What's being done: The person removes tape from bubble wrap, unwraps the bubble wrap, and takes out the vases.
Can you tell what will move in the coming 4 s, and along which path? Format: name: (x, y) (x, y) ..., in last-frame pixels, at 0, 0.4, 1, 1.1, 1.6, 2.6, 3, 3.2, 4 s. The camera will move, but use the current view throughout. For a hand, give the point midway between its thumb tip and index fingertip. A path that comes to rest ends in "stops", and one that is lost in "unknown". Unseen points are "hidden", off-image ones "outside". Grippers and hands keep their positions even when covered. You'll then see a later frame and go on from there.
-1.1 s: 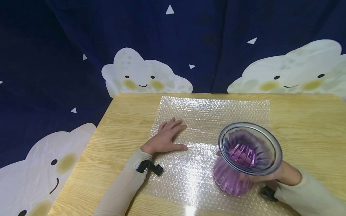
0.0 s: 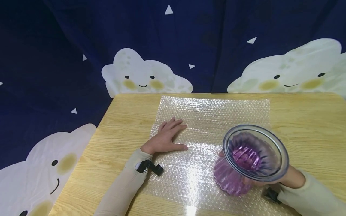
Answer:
purple ribbed glass vase: (245, 162) (246, 162) (246, 163) (246, 163) (246, 163) (247, 163) (248, 163) (249, 163) (255, 160)
right hand: (238, 157) (239, 160) (243, 156) (242, 156) (242, 156) (241, 157) (241, 156) (241, 156) (248, 153)

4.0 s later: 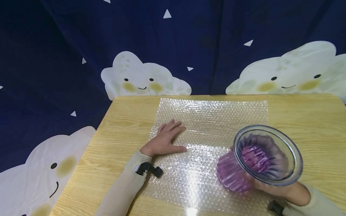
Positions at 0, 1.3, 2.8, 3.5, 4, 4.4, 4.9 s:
purple ribbed glass vase: (253, 161) (268, 145) (283, 130) (287, 125) (290, 123) (295, 120) (300, 118)
right hand: (247, 154) (260, 138) (279, 120) (282, 116) (284, 113) (290, 109) (298, 104)

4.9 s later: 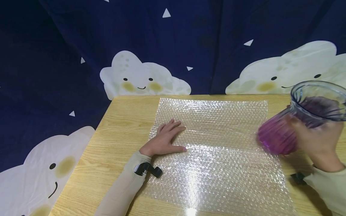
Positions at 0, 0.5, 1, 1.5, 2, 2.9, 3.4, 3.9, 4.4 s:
purple ribbed glass vase: (300, 118) (303, 117) (311, 115) (315, 114) (318, 114) (321, 116) (321, 115) (321, 115) hidden
right hand: (298, 104) (302, 103) (313, 100) (325, 98) (330, 98) (337, 99) stops

